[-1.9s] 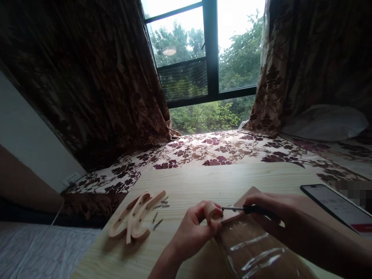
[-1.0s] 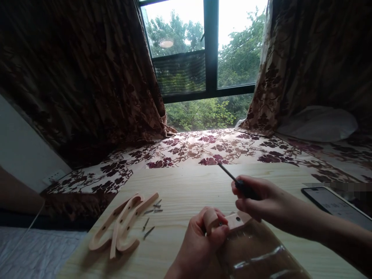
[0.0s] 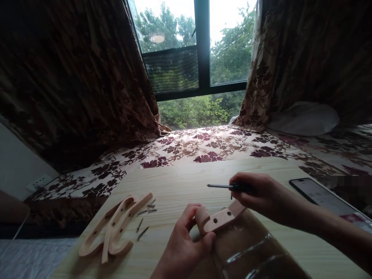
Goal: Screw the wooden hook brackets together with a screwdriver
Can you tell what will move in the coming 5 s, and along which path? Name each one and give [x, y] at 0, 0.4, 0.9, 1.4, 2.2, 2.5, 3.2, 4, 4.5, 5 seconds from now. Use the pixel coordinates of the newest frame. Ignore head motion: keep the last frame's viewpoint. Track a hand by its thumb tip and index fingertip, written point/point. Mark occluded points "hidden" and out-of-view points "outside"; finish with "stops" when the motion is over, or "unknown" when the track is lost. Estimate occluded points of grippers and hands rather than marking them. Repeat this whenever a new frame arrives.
black-handled screwdriver: [234, 187] [243, 186] [241, 187] [238, 198] hidden hidden hidden [220, 218] [218, 226] [241, 194]
left hand: [217, 233]/[209, 222] [221, 242]/[212, 226] stops
right hand: [235, 195]/[232, 197] [237, 193]/[235, 194] [237, 193]/[232, 191] [237, 205]/[232, 207] unknown

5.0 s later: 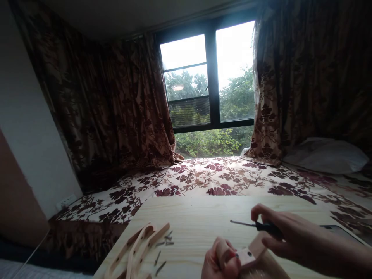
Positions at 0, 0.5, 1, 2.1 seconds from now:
black-handled screwdriver: [258, 226] [248, 233] [246, 228] [244, 233]
right hand: [267, 232]/[252, 225] [258, 230]/[252, 241] [258, 226]/[263, 238] [251, 229]/[256, 244]

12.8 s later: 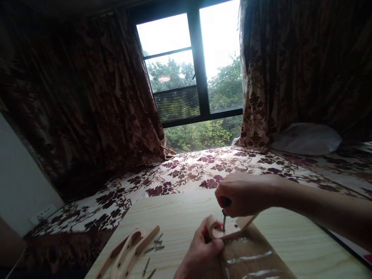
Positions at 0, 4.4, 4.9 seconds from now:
black-handled screwdriver: [226, 206] [217, 207] [217, 210]
left hand: [226, 243]/[219, 230] [223, 230]/[218, 230] [222, 228]/[219, 229]
right hand: [231, 209]/[226, 211] [226, 208]/[217, 209] [221, 208]/[216, 211]

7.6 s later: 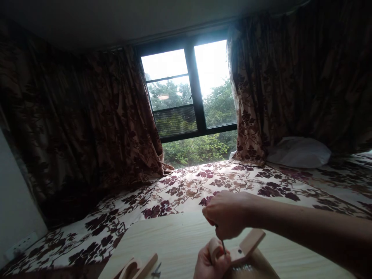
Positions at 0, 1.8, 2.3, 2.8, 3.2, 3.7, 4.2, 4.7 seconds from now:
black-handled screwdriver: [220, 234] [219, 231] [220, 231] [223, 231] [224, 230] [238, 231] [232, 247] [244, 217]
curved wooden hook bracket: [236, 254] hidden [235, 254] [236, 251] [237, 253] [235, 257] [224, 256] [237, 249]
right hand: [224, 233]/[217, 228] [222, 229]/[212, 229] [220, 230]/[216, 229] [225, 227]/[221, 226] [228, 230]/[223, 230] [249, 239]/[236, 239] [230, 258]/[229, 261] [259, 222]/[248, 224]

